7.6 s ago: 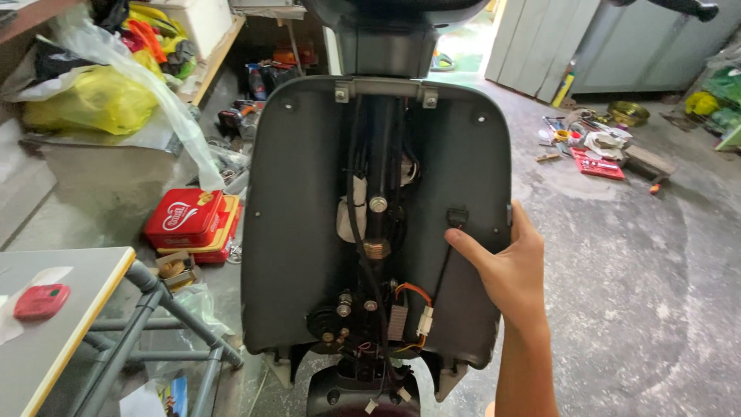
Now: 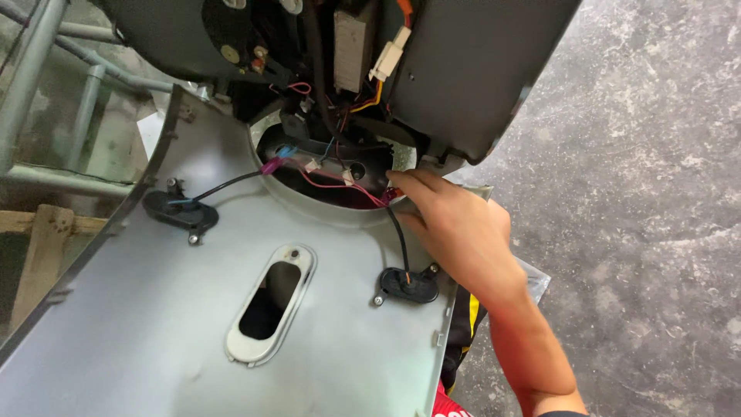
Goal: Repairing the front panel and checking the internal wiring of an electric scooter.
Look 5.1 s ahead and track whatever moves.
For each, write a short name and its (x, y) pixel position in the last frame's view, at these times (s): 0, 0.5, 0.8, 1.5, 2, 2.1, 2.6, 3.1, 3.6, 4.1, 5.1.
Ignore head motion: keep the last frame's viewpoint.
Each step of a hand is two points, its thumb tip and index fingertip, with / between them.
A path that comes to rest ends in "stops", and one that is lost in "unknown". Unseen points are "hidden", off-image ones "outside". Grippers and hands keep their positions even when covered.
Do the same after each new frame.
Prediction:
orange and purple wire connector: (393, 193) (391, 192) (409, 189) (403, 221) (406, 222) (407, 221) (407, 216) (407, 210) (418, 197) (419, 196) (428, 179)
right hand: (403, 214)/(397, 177) (398, 198)/(392, 179) (413, 194)/(410, 166) (400, 219)/(395, 199) (401, 219)/(407, 189) (405, 220)/(408, 188) (404, 224)/(403, 187) (410, 210)/(425, 178) (425, 193)/(451, 171) (446, 186)/(468, 169) (448, 176)/(418, 171)

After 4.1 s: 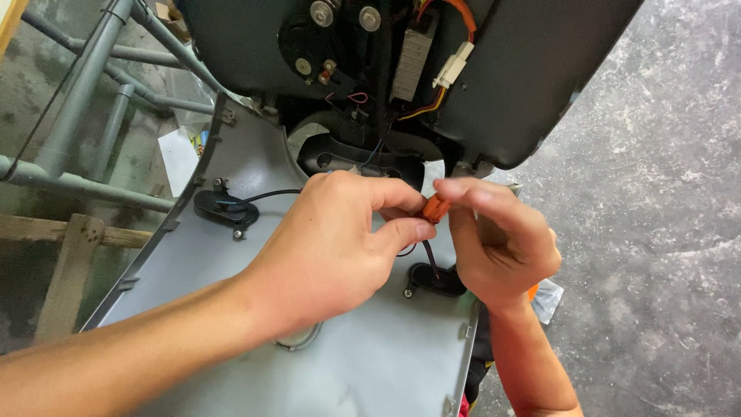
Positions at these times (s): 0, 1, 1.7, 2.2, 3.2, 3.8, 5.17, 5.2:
orange and purple wire connector: (434, 208) (440, 192) (443, 185) (442, 179) (416, 206) (401, 218) (380, 181) (380, 181)
blue and purple wire connector: (335, 195) (335, 195) (334, 184) (330, 189) (305, 232) (317, 225) (315, 201) (316, 199)
left hand: (425, 230)/(426, 224) (288, 171)/(276, 178) (332, 205)/(331, 185) (323, 203)/(325, 188) (297, 242)/(321, 230) (302, 233)/(324, 227) (308, 209)/(318, 198) (309, 207)/(319, 196)
right hand: (458, 198)/(480, 183) (459, 189)/(430, 185) (460, 181)/(429, 173) (453, 183)/(430, 163) (419, 221)/(405, 192) (406, 237)/(396, 213) (391, 183)/(389, 161) (394, 185)/(380, 158)

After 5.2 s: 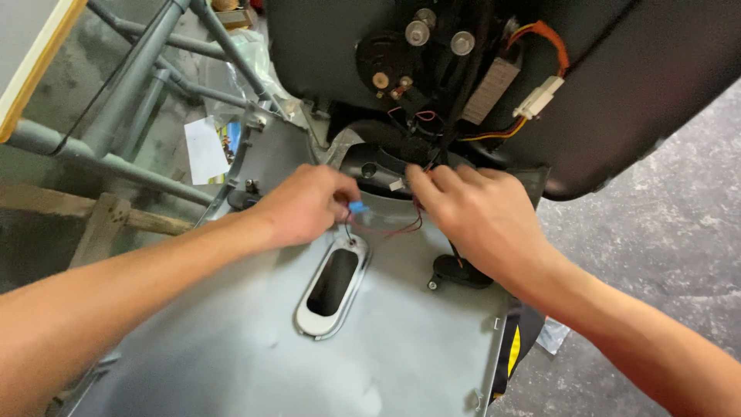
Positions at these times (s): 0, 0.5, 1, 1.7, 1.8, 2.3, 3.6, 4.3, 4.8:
orange and purple wire connector: (418, 195) hidden hidden hidden hidden hidden hidden (431, 206) (431, 209)
blue and purple wire connector: (355, 207) (354, 186) (363, 184) (371, 182) (372, 181) (373, 180) (373, 177) (382, 174) (390, 172)
small white plug with blue wire: (396, 184) (388, 181) (379, 179) (378, 182) (378, 182) (377, 181) (375, 180) hidden hidden
left hand: (344, 214)/(353, 204) (348, 190)/(354, 178) (349, 190)/(358, 181) (350, 193)/(362, 181) (350, 192)/(362, 180) (350, 192)/(360, 186) (358, 185)/(366, 176) (398, 211)/(388, 211) (414, 217)/(408, 210)
right hand: (432, 200)/(420, 173) (413, 184)/(407, 176) (392, 187)/(392, 173) (386, 189)/(385, 176) (386, 188)/(385, 176) (385, 191)/(384, 173) (384, 190)/(379, 173) (446, 204)/(436, 192) (448, 209)/(430, 197)

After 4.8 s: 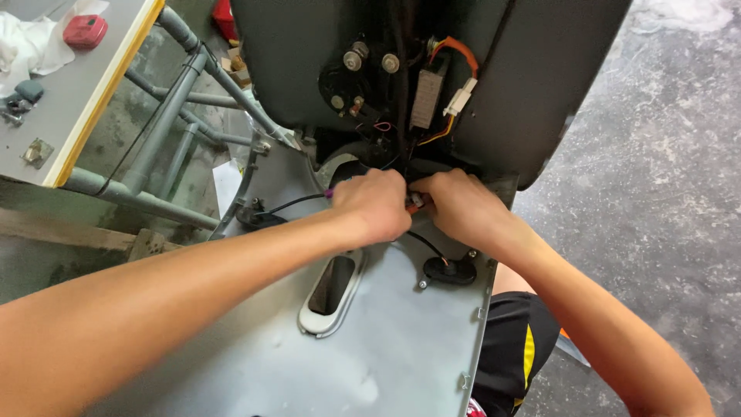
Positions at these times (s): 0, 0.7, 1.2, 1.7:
orange and purple wire connector: (411, 206) (379, 212) stops
small white plug with orange wire: (417, 199) (392, 207) stops
left hand: (394, 214)/(390, 208) (380, 231)/(370, 224) (373, 228)/(363, 230) (380, 218)/(367, 228)
right hand: (428, 206)/(411, 195) (396, 200)/(384, 201) (390, 208)/(384, 205) (389, 211)/(384, 204)

